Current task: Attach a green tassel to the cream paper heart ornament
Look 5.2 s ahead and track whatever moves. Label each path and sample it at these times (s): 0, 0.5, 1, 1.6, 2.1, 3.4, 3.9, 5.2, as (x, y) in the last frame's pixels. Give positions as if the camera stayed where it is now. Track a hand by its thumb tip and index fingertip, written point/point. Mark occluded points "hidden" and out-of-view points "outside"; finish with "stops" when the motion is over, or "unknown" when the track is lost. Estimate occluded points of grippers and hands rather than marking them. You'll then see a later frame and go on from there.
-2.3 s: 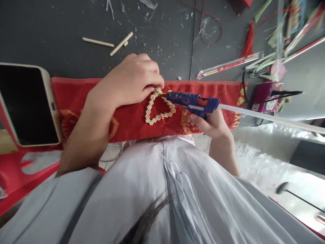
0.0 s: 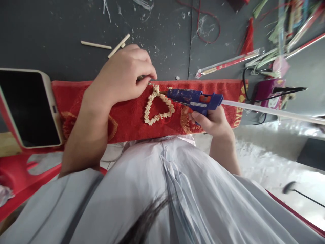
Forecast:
blue hot glue gun: (197, 101) (194, 101) (191, 100) (195, 98) (192, 100) hidden (243, 76) (239, 85)
left hand: (149, 76)/(154, 81) (150, 76)/(154, 82) (149, 78)/(154, 83) (149, 77)/(153, 82) (150, 76)/(154, 81) (151, 54)/(152, 58) (137, 84)/(142, 82) (139, 123)/(138, 125)

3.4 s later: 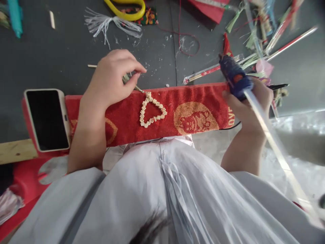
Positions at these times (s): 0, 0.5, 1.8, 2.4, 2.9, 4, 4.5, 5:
blue hot glue gun: hidden (227, 79) (216, 84) stops
left hand: (140, 70)/(144, 72) (130, 92)/(136, 91) (135, 125)/(135, 128) (139, 128)/(144, 126) (145, 128)/(153, 124) stops

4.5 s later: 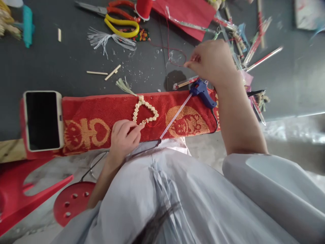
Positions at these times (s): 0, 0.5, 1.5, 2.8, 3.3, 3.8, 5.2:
left hand: (136, 129)/(144, 126) (136, 129)/(144, 127) (148, 117)/(147, 121) (132, 105)/(133, 108) (118, 109)/(119, 116) (115, 115)/(115, 119) (133, 119)/(136, 119)

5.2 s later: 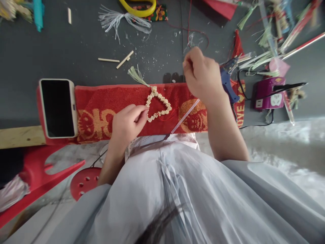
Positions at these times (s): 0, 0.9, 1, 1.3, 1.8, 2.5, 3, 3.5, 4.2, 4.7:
left hand: (144, 111)/(148, 111) (135, 106)/(138, 99) (136, 105)/(139, 99) (136, 105)/(140, 102) (146, 98)/(148, 96) (145, 95)/(146, 97) (137, 92)/(140, 92) (97, 77)/(94, 77) (138, 94)/(138, 96) (106, 84)/(100, 78)
right hand: (182, 64)/(184, 68) (179, 76)/(186, 80) (179, 78)/(186, 85) (180, 86)/(192, 97) (171, 100)/(176, 107) (164, 106)/(166, 110) (164, 106)/(166, 110) (164, 106)/(166, 110) (164, 106)/(166, 110) (174, 102)/(177, 108)

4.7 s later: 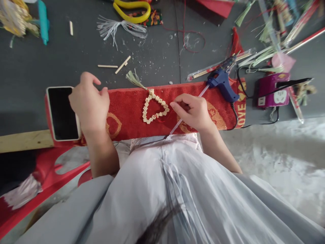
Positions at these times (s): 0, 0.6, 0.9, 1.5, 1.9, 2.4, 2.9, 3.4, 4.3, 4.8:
left hand: (106, 89)/(100, 84) (118, 98)/(117, 93) (137, 110)/(138, 108) (148, 119)/(151, 117) (142, 118)/(144, 117) (137, 116)/(141, 113) (136, 119)/(137, 119) (142, 121)/(140, 111) (147, 123)/(147, 116) (146, 122)/(147, 118)
right hand: (171, 104)/(174, 109) (161, 112)/(159, 114) (161, 112)/(160, 114) (176, 95)/(173, 96) (215, 53)/(214, 54) (207, 64)/(211, 64) (204, 74)/(205, 77) (185, 94)/(183, 88) (169, 111)/(160, 103) (168, 110)/(163, 110)

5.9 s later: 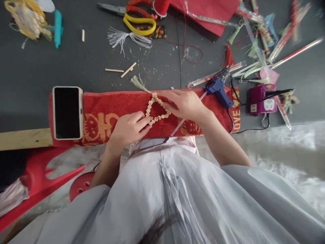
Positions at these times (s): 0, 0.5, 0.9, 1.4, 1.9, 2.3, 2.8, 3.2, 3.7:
left hand: (149, 123)/(150, 120) (150, 123)/(150, 119) (149, 124)/(151, 120) (145, 123)/(148, 118) (140, 117)/(138, 124) (142, 116)/(139, 124) (142, 115)/(140, 122) (138, 103)/(137, 104) (141, 91)/(146, 88)
right hand: (165, 102)/(157, 94) (163, 101)/(154, 94) (162, 101)/(154, 93) (168, 96)/(164, 95) (177, 97)/(181, 108) (179, 100)/(181, 110) (175, 102)/(179, 110) (173, 103)/(177, 111) (172, 103)/(176, 112)

